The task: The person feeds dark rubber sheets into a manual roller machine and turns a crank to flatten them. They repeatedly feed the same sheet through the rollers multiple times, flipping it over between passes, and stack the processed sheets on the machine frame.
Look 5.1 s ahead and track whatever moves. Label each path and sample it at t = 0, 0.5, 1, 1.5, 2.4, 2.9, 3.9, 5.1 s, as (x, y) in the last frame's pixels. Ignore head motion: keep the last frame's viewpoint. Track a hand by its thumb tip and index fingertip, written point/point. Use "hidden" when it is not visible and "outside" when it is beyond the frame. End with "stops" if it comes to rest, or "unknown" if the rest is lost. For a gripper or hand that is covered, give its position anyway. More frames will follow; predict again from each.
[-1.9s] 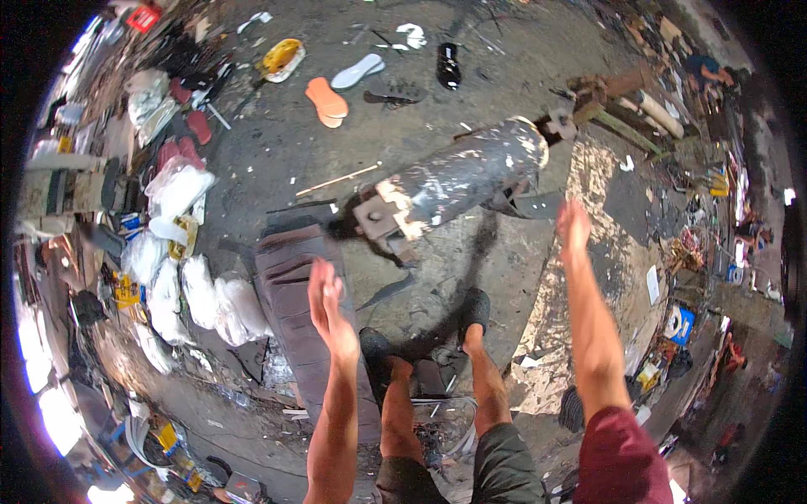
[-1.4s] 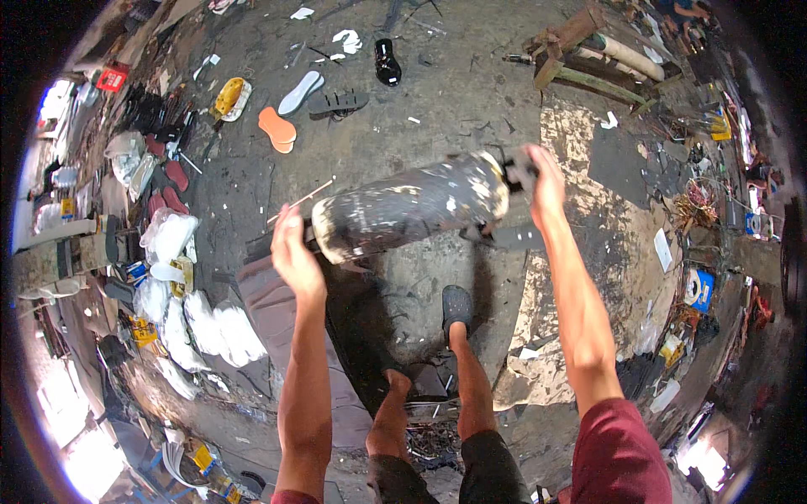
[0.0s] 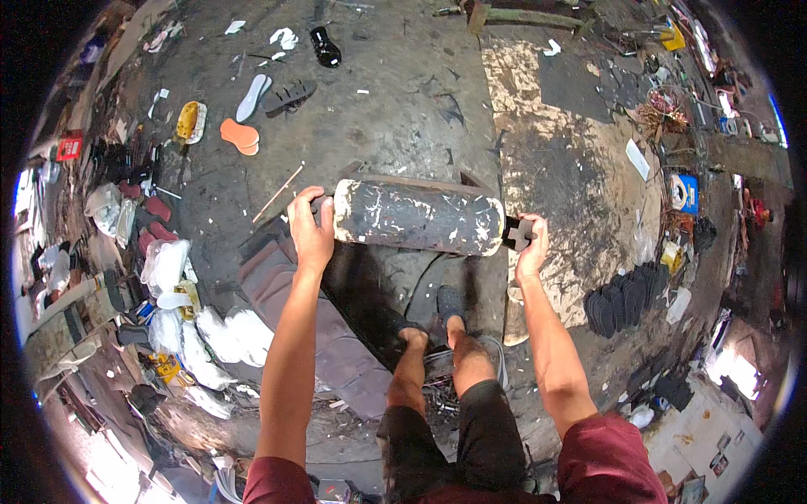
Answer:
manual roller machine: (419, 218) (414, 222) (409, 223) (404, 213) (409, 203) (407, 193) stops
metal crank handle: hidden hidden hidden (480, 229) (554, 183) (564, 170) (560, 185) (511, 272)
brown embossed rubber sheet: (322, 334) (322, 334) (322, 334) (322, 334) (322, 334) (318, 326) (411, 308) (424, 278)
left hand: (328, 202)/(319, 192) (325, 215)/(316, 209) (314, 219)/(308, 219) (294, 216)/(287, 211) (314, 204)/(298, 196) (308, 330)/(283, 344) (365, 345)/(361, 351) (394, 339)/(379, 338)
right hand: (541, 221)/(525, 219) (535, 217)/(520, 216) (532, 227)/(530, 221) (479, 232)/(484, 228) (553, 185)/(556, 179) (567, 183)/(572, 162) (563, 188)/(564, 179) (509, 284)/(512, 272)

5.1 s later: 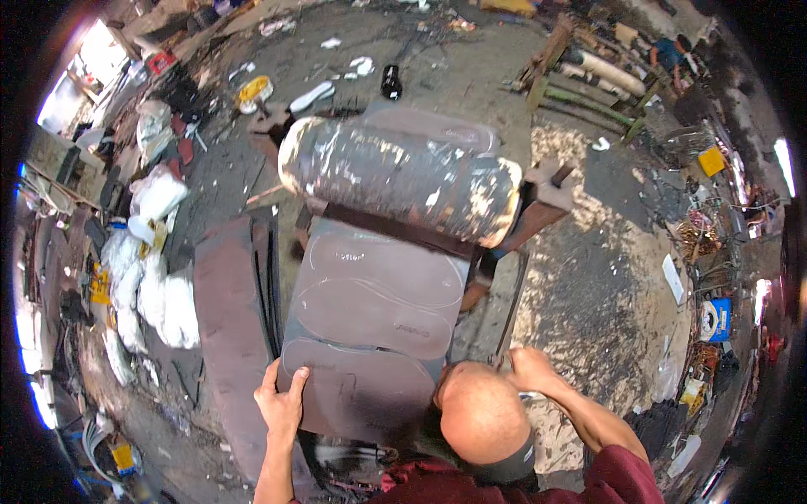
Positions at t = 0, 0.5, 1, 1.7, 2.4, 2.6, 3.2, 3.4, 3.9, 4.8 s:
metal crank handle: (507, 363) (590, 164) (481, 319) (549, 339) (556, 329) (571, 334) (547, 174) (553, 203) (564, 340) (493, 370)
brown embossed rubber sheet: (378, 296) (393, 225) (445, 114) (445, 114) (445, 114) (445, 114) (445, 114) (445, 114) hidden hidden
brown embossed rubber sheet: (233, 328) (233, 328) (233, 328) (240, 355) (346, 322) (348, 322) (350, 302) (349, 296) (385, 266) (432, 120)
left hand: (303, 375)/(285, 364) (303, 305)/(276, 286) (240, 307)/(221, 299) (214, 377)/(192, 392) (258, 360)/(250, 384) (256, 366)/(250, 388) (285, 355)/(269, 351) (274, 415)/(257, 403) (313, 359)/(293, 349) (258, 240)/(256, 230)
right hand: (500, 377)/(508, 365) (603, 187)/(610, 181) (483, 329)/(485, 317) (549, 353)/(552, 342) (552, 338)/(570, 342) (571, 351)/(578, 341) (544, 185)/(544, 178) (520, 235)/(527, 231) (566, 363)/(563, 343) (498, 373)/(501, 365)

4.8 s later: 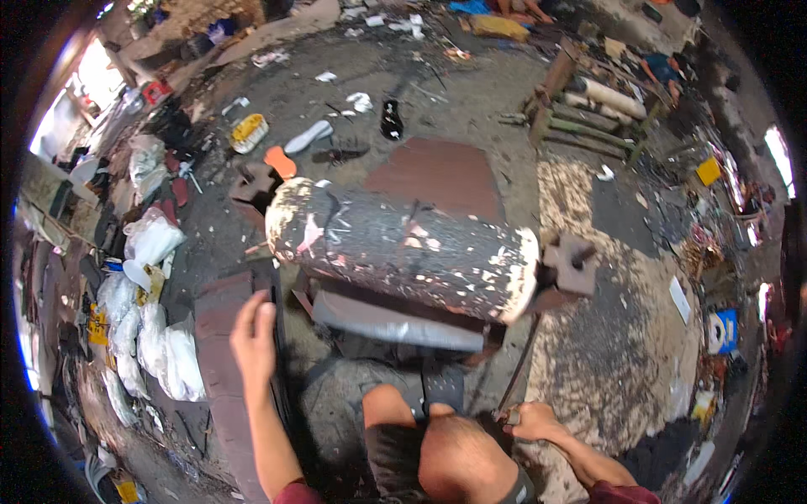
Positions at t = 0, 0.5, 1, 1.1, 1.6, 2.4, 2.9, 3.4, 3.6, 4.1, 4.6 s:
metal crank handle: (512, 422) (605, 210) (598, 198) (596, 197) (598, 199) (510, 395) (515, 397) (515, 397) (515, 397) (504, 397) (618, 210)
brown embossed rubber sheet: (230, 378) (248, 397) (244, 425) (253, 432) (356, 400) (381, 354) (401, 366) (401, 366) (401, 366) (375, 370) (391, 339)
short brown rubber piece: hidden hidden hidden hidden hidden (431, 181) (431, 181) (436, 98) (448, 143) (452, 121) (452, 121)
left hand: (265, 314)/(261, 300) (234, 410)/(208, 427) (202, 469)/(211, 486) (214, 491)/outside (280, 456)/(278, 481) (312, 389)/(277, 359) (405, 196)/(382, 159) (390, 185)/(366, 169) (388, 179)/(368, 163) (291, 446)/(303, 446) (279, 474)/(272, 483)
right hand: (516, 423)/(518, 414) (614, 212)/(616, 202) (600, 203)/(600, 184) (597, 201)/(596, 178) (595, 197)/(597, 178) (509, 407)/(512, 394) (568, 180)/(546, 185) (513, 92)/(519, 83) (487, 165)/(490, 157) (497, 421)/(505, 396) (618, 219)/(624, 209)

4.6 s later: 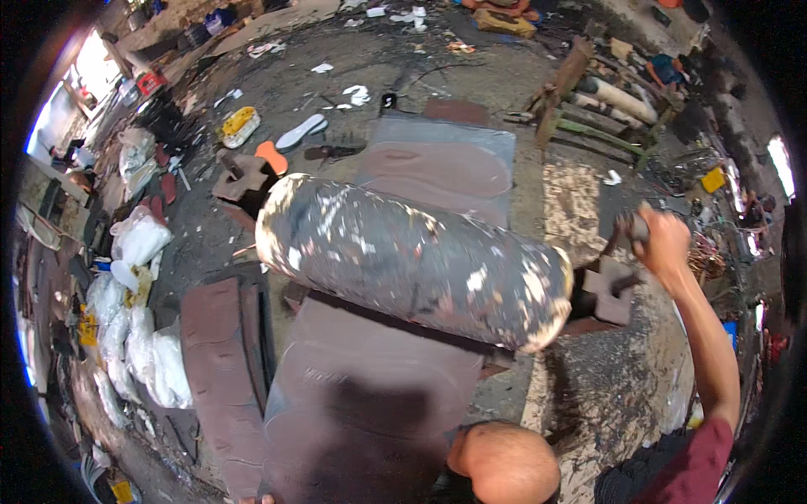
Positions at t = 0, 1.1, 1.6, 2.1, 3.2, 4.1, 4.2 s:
metal crank handle: (638, 228) hidden (509, 341) (510, 339) (510, 348) (506, 425) (509, 435)
brown embossed rubber sheet: (385, 359) (437, 172) (437, 172) (437, 172) (437, 172) hidden hidden
brown embossed rubber sheet: (221, 378) (227, 388) (238, 409) (274, 435) (366, 422) (378, 404) (375, 401)
left hand: (269, 495)/(262, 503) (212, 398)/(184, 386) (237, 461)/(215, 466) outside (285, 503)/outside (293, 496)/(286, 488) (295, 498)/(284, 490)
right hand: (635, 236)/(642, 226) (515, 310)/(526, 309) (508, 344)/(518, 331) (512, 345)/(522, 333) (510, 353)/(520, 343) (507, 412)/(512, 409) (512, 430)/(521, 428)

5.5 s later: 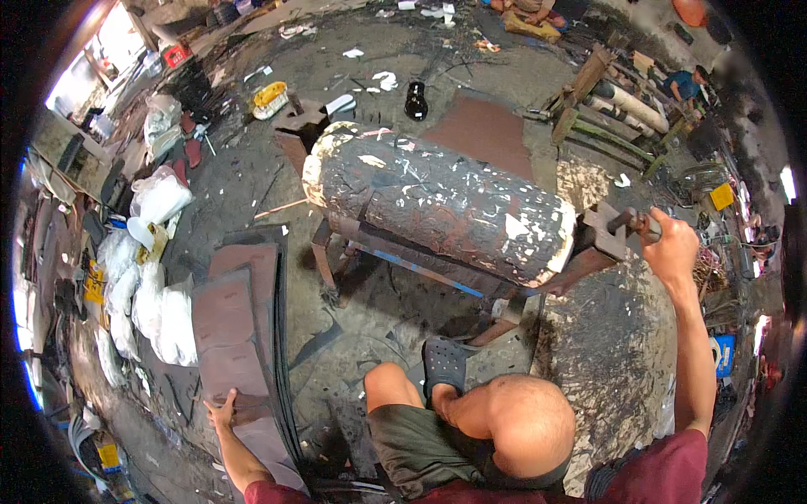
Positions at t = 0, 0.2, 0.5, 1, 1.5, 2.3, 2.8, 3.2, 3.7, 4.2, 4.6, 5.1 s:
metal crank handle: (649, 228) (647, 224) (643, 213) (637, 211) (643, 229) (657, 289) (533, 424) (584, 201) (556, 266) (529, 316) (516, 309) (588, 372)
brown embossed rubber sheet: (237, 372) (248, 387) (282, 421) (337, 403) (373, 363) (392, 328) (402, 330) (474, 130) stops
brown embossed rubber sheet: (250, 258) (250, 258) (250, 258) (250, 258) (250, 258) (250, 258) (250, 258) (240, 363) (250, 339) (278, 386) (386, 369) (385, 362)
left hand: (229, 391)/(202, 402) (259, 410)/(229, 415) (263, 438)/(239, 446) (251, 433)/(250, 454) (273, 406)/(265, 430) (279, 433)/(254, 428) (333, 333)/(318, 319) (221, 376)/(207, 380) (223, 367)/(201, 376) (206, 456)/(207, 462) (291, 418)/(289, 436) (305, 448)/(297, 435)
right hand: (652, 238)/(653, 210) (652, 239)/(654, 208) (649, 229)/(649, 198) (645, 230)/(647, 198) (646, 219)/(649, 214) (649, 300)/(652, 286) (545, 433)/(541, 419) (585, 212)/(589, 208) (527, 314)/(528, 310) (524, 309)/(524, 306) (519, 316)/(523, 307) (588, 391)/(595, 378)

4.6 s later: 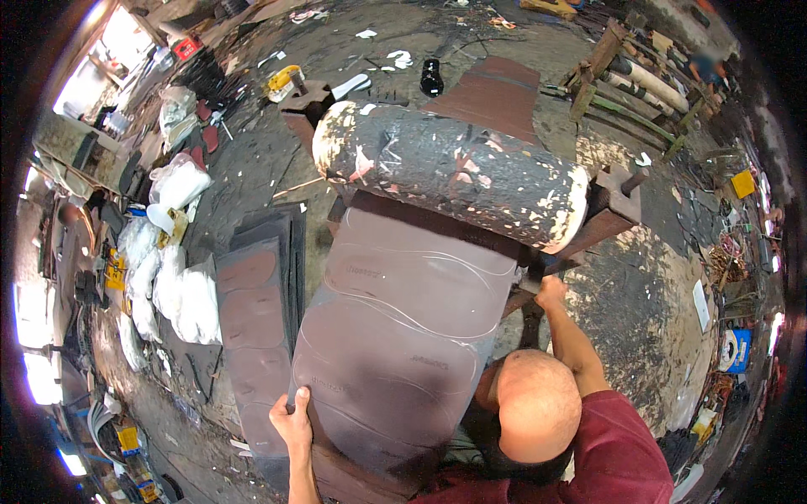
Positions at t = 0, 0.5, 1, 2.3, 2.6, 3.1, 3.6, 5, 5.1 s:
metal crank handle: (535, 286) (602, 352) hidden (546, 276) (581, 373) (672, 217) (654, 238) (530, 326) (533, 353)
brown embossed rubber sheet: (397, 340) (396, 332) (414, 288) (490, 73) stops
brown embossed rubber sheet: (256, 346) (256, 346) (256, 346) (256, 346) (263, 348) (268, 349) (292, 373) (417, 312) (413, 311)
left hand: (303, 390)/(301, 408) (316, 421)/(310, 408) (304, 407)/(285, 405) (259, 306)/(253, 302) (259, 360)/(229, 369) (262, 361)/(228, 370) (266, 384)/(245, 393) (346, 360)/(322, 343) (331, 408)/(310, 396)
right hand: (537, 293)/(542, 284) (601, 372)/(609, 359) (560, 242)/(566, 235) (535, 277)/(547, 270) (584, 381)/(584, 367) (665, 215)/(673, 194) (652, 241)/(663, 227) (530, 334)/(541, 324) (535, 362)/(544, 352)

